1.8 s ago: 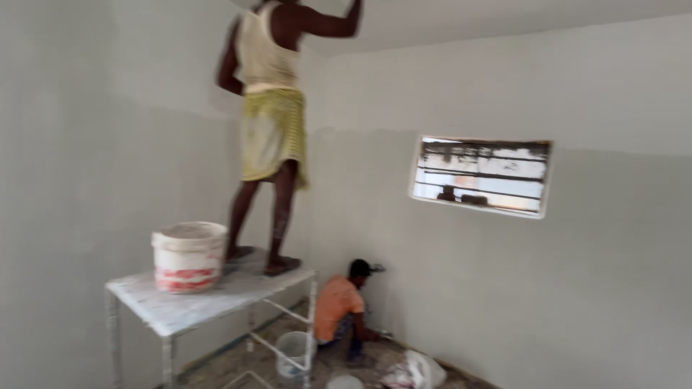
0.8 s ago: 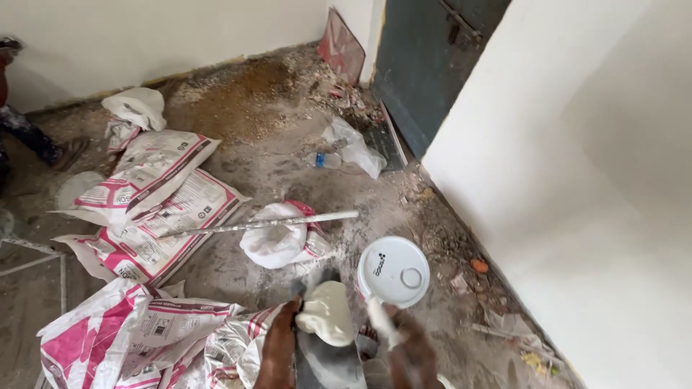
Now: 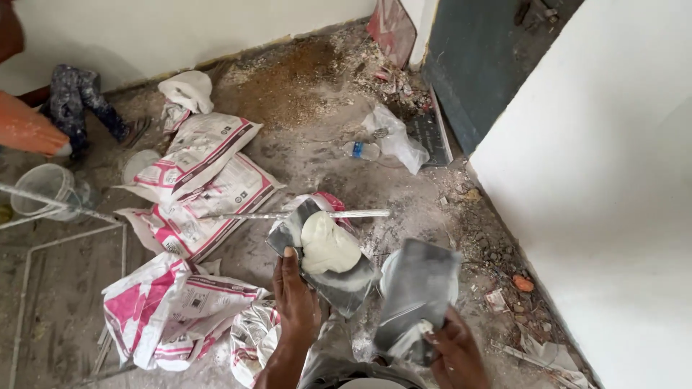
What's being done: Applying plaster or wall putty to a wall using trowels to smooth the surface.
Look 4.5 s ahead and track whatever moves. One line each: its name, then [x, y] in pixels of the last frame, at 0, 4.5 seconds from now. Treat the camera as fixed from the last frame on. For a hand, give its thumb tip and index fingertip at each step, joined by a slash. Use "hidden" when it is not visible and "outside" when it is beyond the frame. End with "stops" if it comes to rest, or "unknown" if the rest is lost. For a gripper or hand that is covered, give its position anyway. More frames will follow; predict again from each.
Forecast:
steel trowel with handle: [415, 299] outside
right hand: [427, 324]/[426, 298] outside

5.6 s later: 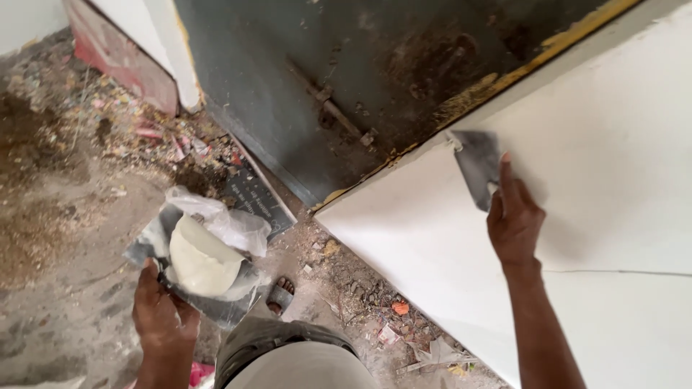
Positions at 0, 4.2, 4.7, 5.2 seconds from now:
steel trowel with handle: [478, 169] [345, 249] [386, 256] [306, 263]
flat steel putty blade: [198, 263] [328, 220] [318, 215] [309, 210]
left hand: [145, 264]/[166, 255] [321, 220]/[323, 227] unknown
right hand: [506, 189]/[507, 155] [321, 266]/[340, 252] [358, 265]/[391, 256] [287, 280]/[299, 266]

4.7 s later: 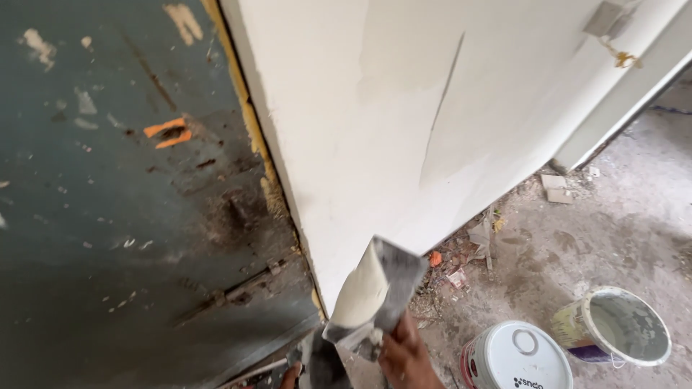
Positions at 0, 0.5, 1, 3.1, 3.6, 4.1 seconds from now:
steel trowel with handle: [375, 294] [363, 370] [416, 355] [416, 217] [431, 166] [458, 87]
flat steel putty blade: [322, 341] [314, 348] [306, 329] hidden hidden [344, 346]
right hand: [376, 326]/[377, 287] outside/[364, 381] outside/[419, 357] [411, 228]/[413, 217] [423, 173]/[433, 163] [443, 86]/[455, 90]

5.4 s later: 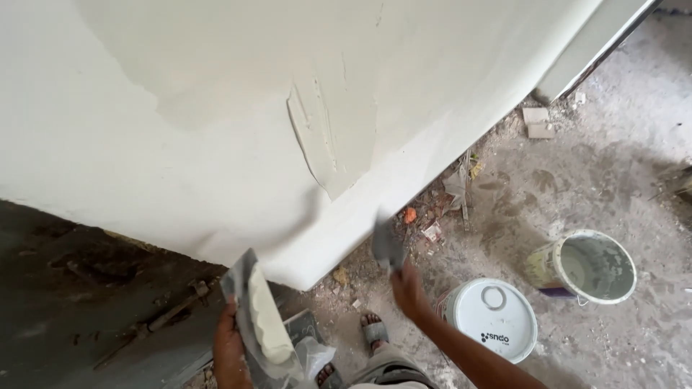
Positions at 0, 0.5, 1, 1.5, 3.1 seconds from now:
steel trowel with handle: [387, 244] [374, 186] [377, 128] [349, 43] [385, 190]
flat steel putty blade: [259, 321] [277, 332] [289, 340] [302, 346] [274, 356]
right hand: [386, 269]/[379, 267] [365, 196]/[370, 189] [360, 141]/[372, 131] [356, 29]/[362, 29] [376, 198]/[379, 192]

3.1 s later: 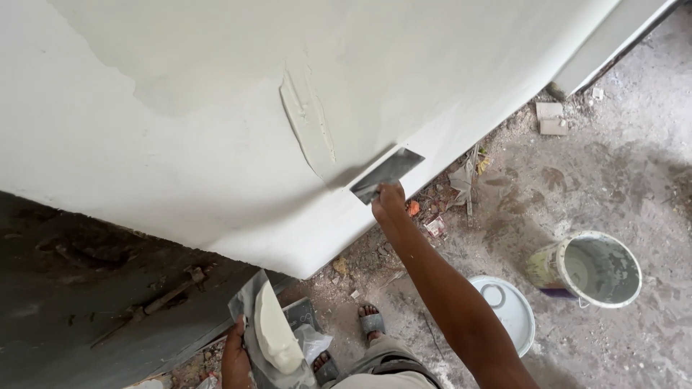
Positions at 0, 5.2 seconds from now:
steel trowel with handle: [387, 175] outside
flat steel putty blade: [270, 333] [298, 339]
left hand: [236, 320]/[250, 312] [284, 361]/[290, 352]
right hand: [377, 182]/[381, 177] outside

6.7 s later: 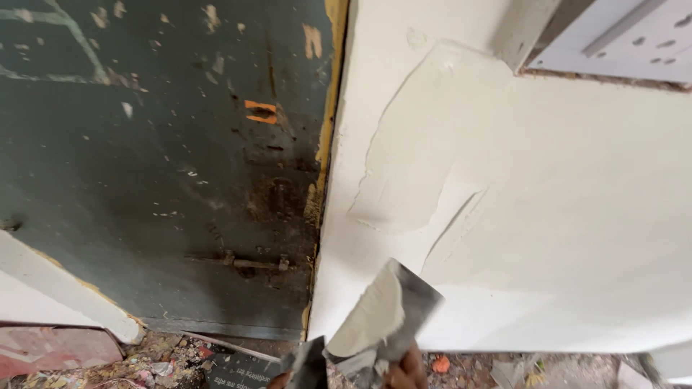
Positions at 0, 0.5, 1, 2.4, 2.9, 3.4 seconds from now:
steel trowel with handle: hidden hidden [335, 342] [423, 179] [428, 92] [422, 110]
flat steel putty blade: hidden [298, 340] [301, 316] hidden hidden hidden

